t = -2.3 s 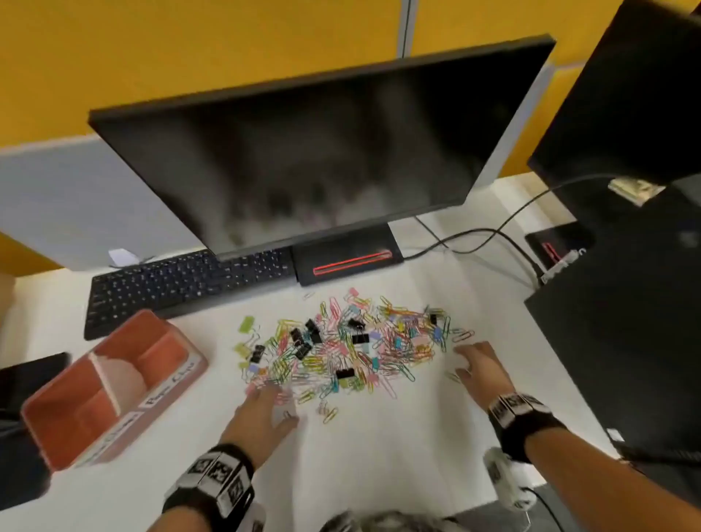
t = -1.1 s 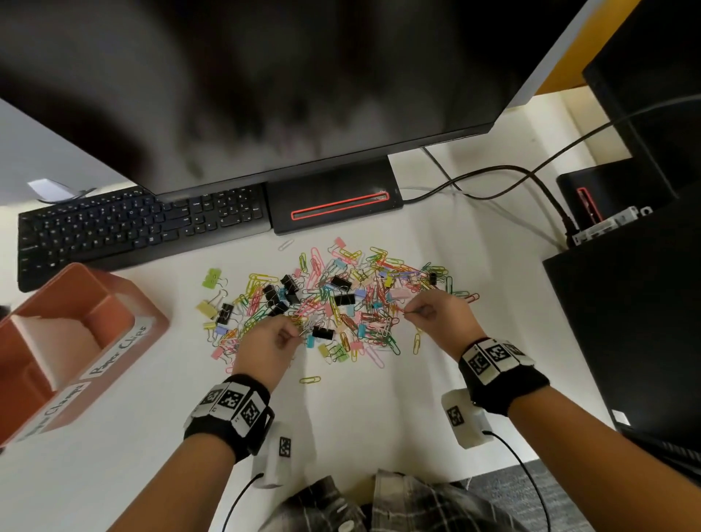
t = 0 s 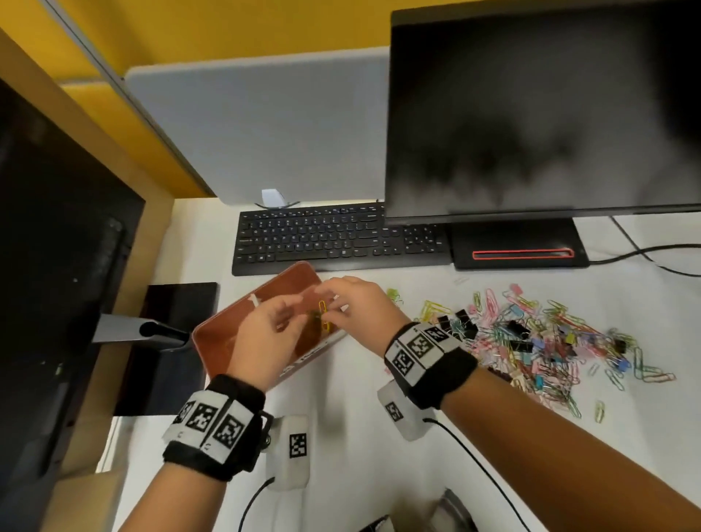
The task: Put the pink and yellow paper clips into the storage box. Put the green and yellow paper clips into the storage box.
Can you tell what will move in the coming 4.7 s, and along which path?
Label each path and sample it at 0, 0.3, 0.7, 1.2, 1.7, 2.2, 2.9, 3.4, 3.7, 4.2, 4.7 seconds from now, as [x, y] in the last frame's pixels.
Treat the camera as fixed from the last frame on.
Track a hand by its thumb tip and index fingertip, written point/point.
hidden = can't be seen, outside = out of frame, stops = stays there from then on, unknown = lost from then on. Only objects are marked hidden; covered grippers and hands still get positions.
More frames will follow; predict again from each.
bunch of pink paper clips: hidden hidden [416, 385] [416, 371] [414, 353] [299, 299] hidden hidden hidden hidden hidden
bunch of green and pink paper clips: hidden hidden hidden [462, 358] [467, 342] [322, 302] hidden hidden hidden hidden hidden
bunch of yellow paper clips: hidden hidden hidden hidden hidden hidden hidden [436, 355] [437, 353] [314, 300] hidden
pink paper clips: hidden hidden hidden hidden hidden hidden hidden [487, 322] [493, 330] [350, 297] hidden
left hand: [304, 316]/[307, 300] [365, 361]/[370, 344] [413, 404]/[406, 357] [413, 377]/[411, 369] [411, 356]/[414, 351] [305, 309]/[304, 305] [443, 372]/[432, 336] [431, 361]/[436, 348] [432, 358]/[438, 348] [313, 309]/[316, 297] [378, 340]/[376, 317]
right hand: [327, 315]/[315, 296] [436, 350]/[432, 335] [478, 372]/[480, 344] [464, 363]/[461, 355] [474, 342]/[473, 346] [325, 308]/[327, 306] [505, 302]/[481, 285] [495, 323]/[484, 318] [495, 322]/[488, 325] [350, 303]/[340, 301] [423, 317]/[418, 308]

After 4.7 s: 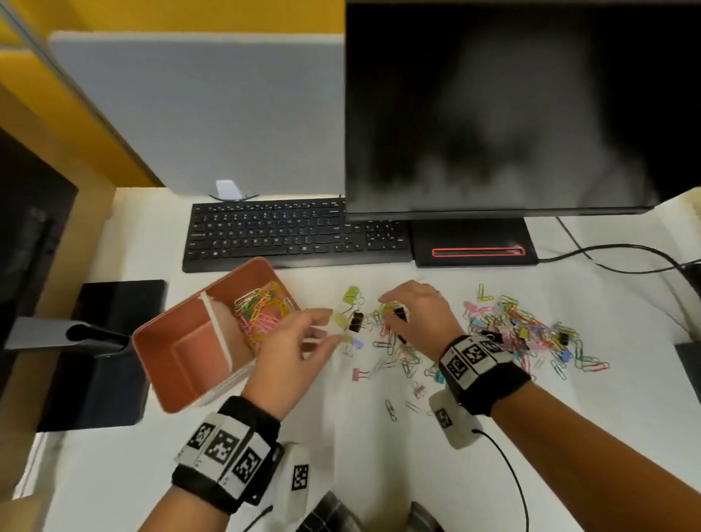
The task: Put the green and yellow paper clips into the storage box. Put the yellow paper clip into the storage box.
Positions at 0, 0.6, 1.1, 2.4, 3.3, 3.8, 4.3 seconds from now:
green and yellow paper clips: hidden [391, 310] [392, 325] hidden hidden hidden hidden
green paper clip: hidden hidden hidden hidden hidden [434, 287] [450, 290]
left hand: [338, 338]/[336, 314] [410, 358]/[376, 303] [378, 334]/[383, 327] [311, 328]/[312, 313] [389, 321]/[400, 307] [387, 327]/[385, 322] [397, 325]/[402, 315]
right hand: [384, 314]/[380, 305] [396, 321]/[386, 285] [416, 321]/[409, 326] [375, 299]/[369, 285] [427, 321]/[414, 313] [433, 286]/[429, 289] [455, 288]/[448, 284]

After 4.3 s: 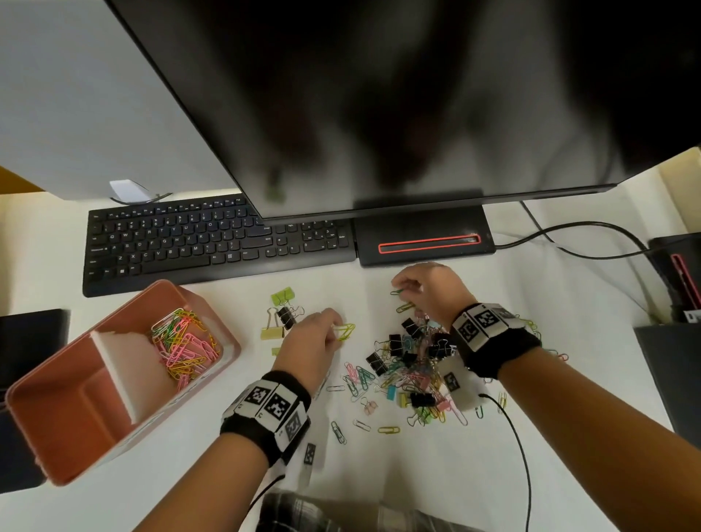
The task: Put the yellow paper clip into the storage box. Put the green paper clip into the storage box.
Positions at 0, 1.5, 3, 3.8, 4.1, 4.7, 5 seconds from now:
yellow paper clip: [345, 330] [319, 331] [169, 367] hidden hidden hidden hidden
green paper clip: [396, 292] [383, 309] [239, 359] hidden hidden hidden hidden
dark green and silver paper clips: hidden hidden hidden [337, 359] [337, 359] [337, 359] [346, 370]
left hand: [338, 339]/[342, 327] [312, 339]/[323, 332] [177, 382]/[170, 381] [319, 422]/[316, 399] [329, 414]/[322, 382] [343, 403]/[345, 359] [357, 394]/[359, 359]
right hand: [402, 290]/[395, 285] [389, 308]/[385, 302] [242, 363]/[241, 357] [372, 432]/[363, 395] [372, 419]/[368, 405] [399, 373]/[390, 355] [405, 370]/[391, 348]

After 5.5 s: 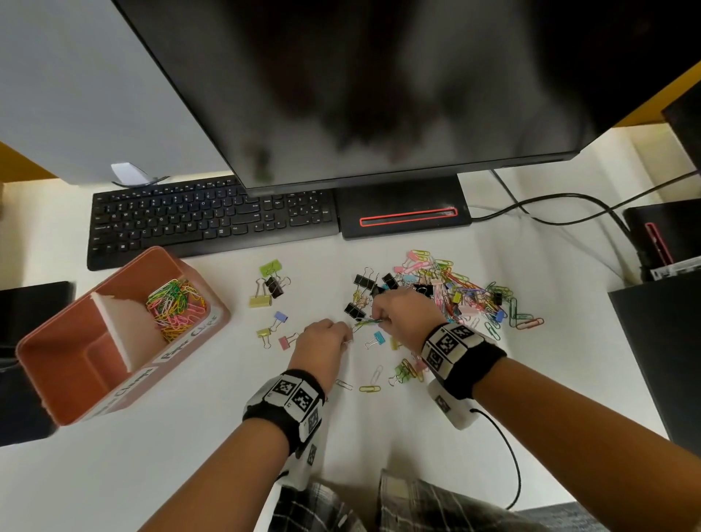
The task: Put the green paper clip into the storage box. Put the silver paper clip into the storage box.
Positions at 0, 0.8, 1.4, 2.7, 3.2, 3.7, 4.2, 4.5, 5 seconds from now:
green and white paper clips: [367, 322] [188, 290] hidden hidden hidden hidden hidden hidden hidden
dark green and silver paper clips: [345, 342] [153, 292] hidden hidden hidden hidden hidden hidden hidden
left hand: [341, 339]/[349, 334] [128, 306]/[123, 297] [247, 354]/[249, 343] [326, 375]/[331, 363] [325, 377]/[321, 375] [319, 374]/[318, 374] [316, 364]/[309, 365] [299, 366]/[296, 366] [340, 384]/[343, 365]
right hand: [382, 317]/[376, 318] [208, 291]/[195, 287] [341, 340]/[335, 325] [358, 360]/[354, 356] [361, 352]/[350, 339] [360, 347]/[355, 346] [366, 345]/[360, 347] [350, 353]/[336, 337] [365, 345]/[358, 344]

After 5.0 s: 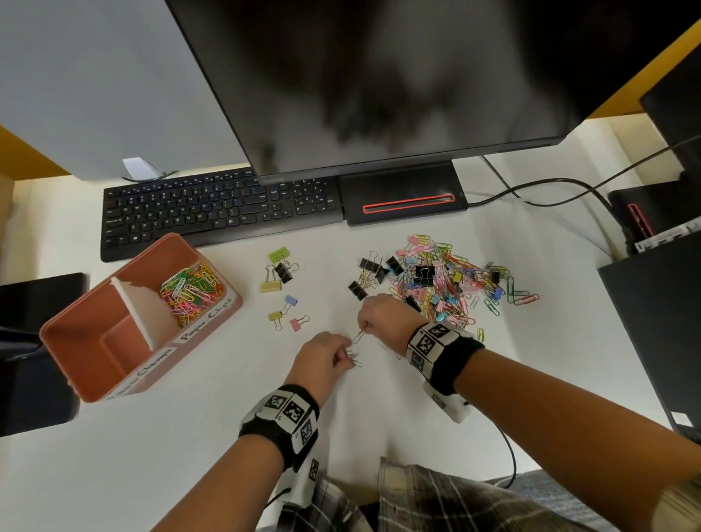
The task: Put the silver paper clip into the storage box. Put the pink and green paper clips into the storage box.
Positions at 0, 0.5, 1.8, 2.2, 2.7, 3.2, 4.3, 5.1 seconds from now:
silver paper clip: [358, 337] [358, 337] [368, 334] [367, 337] [367, 339] [371, 343] hidden hidden
left hand: [351, 360]/[353, 343] [342, 350]/[348, 349] [359, 338]/[361, 322] [345, 333]/[350, 333] [356, 369]/[361, 347] [349, 357]/[357, 357] [191, 290]/[202, 253] [416, 289]/[413, 271]
right hand: [373, 324]/[366, 325] [387, 364]/[371, 347] [388, 323]/[373, 324] [378, 331]/[370, 332] [373, 333]/[366, 331] [377, 335]/[370, 336] [226, 284]/[226, 279] [449, 251]/[442, 234]

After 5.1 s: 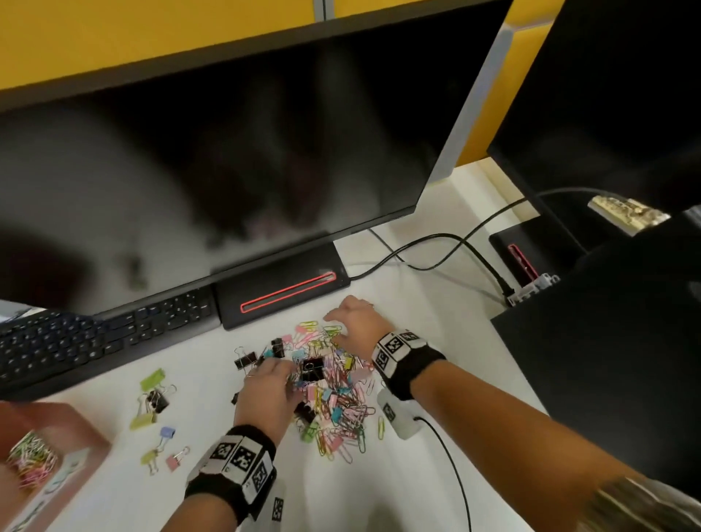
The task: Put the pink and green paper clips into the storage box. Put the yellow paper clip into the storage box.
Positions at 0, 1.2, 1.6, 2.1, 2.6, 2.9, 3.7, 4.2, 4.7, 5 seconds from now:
small bunch of pink paper clips: hidden hidden [286, 381] [275, 389] [273, 392] [263, 397] outside hidden hidden hidden
pink and green paper clips: hidden hidden [344, 348] [344, 342] [333, 362] [330, 370] outside hidden hidden hidden
black binder clip: [245, 360] [245, 360] [245, 360] [245, 360] [245, 360] [245, 360] [245, 360] [245, 360] [255, 356] [260, 353]
yellow paper clip: hidden [327, 321] [327, 321] [327, 321] [327, 321] [327, 321] [327, 321] [322, 328] [318, 334] [315, 338]
left hand: [304, 389]/[300, 367] [290, 390]/[294, 385] [290, 388]/[288, 382] [280, 393]/[278, 387] [276, 398]/[277, 395] [268, 406]/[268, 401] outside [82, 425]/[92, 413] [272, 370]/[267, 338] [256, 357]/[261, 342]
right hand: [334, 337]/[328, 317] [351, 354]/[348, 332] [346, 349]/[340, 342] [344, 346]/[342, 345] [335, 370]/[328, 348] [335, 367]/[330, 365] outside [213, 382]/[206, 373] [325, 338]/[316, 308] [312, 346]/[306, 335]

